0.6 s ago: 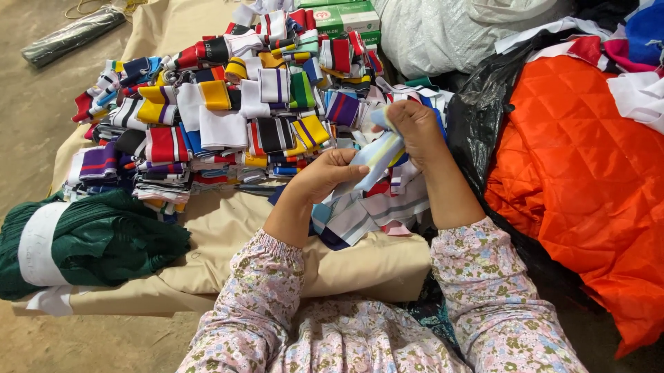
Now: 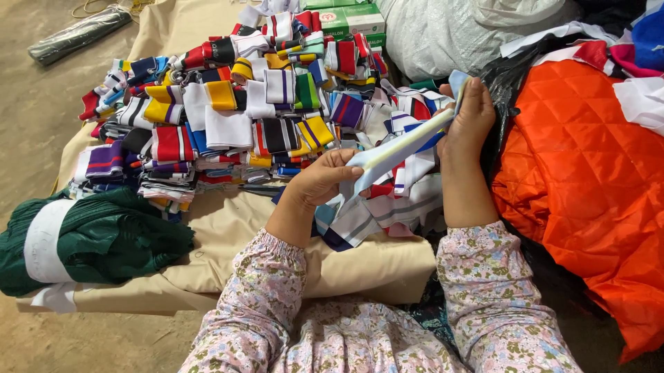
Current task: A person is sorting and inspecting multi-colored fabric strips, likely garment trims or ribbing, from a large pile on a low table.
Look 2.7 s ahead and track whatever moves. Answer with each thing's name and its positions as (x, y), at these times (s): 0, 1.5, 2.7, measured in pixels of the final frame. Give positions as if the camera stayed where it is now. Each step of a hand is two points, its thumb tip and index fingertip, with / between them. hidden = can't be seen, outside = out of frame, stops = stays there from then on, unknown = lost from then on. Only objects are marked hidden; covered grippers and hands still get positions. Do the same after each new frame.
light blue fabric strip with pale yellow stripe: (405, 144) (353, 170) (377, 181)
royal blue fabric strip with yellow stripes: (427, 142) (359, 145) (392, 136)
left hand: (364, 172)/(372, 163) (332, 133)/(342, 139) (350, 173)/(362, 176)
right hand: (477, 79)/(466, 80) (356, 173)/(345, 154) (457, 83)/(442, 76)

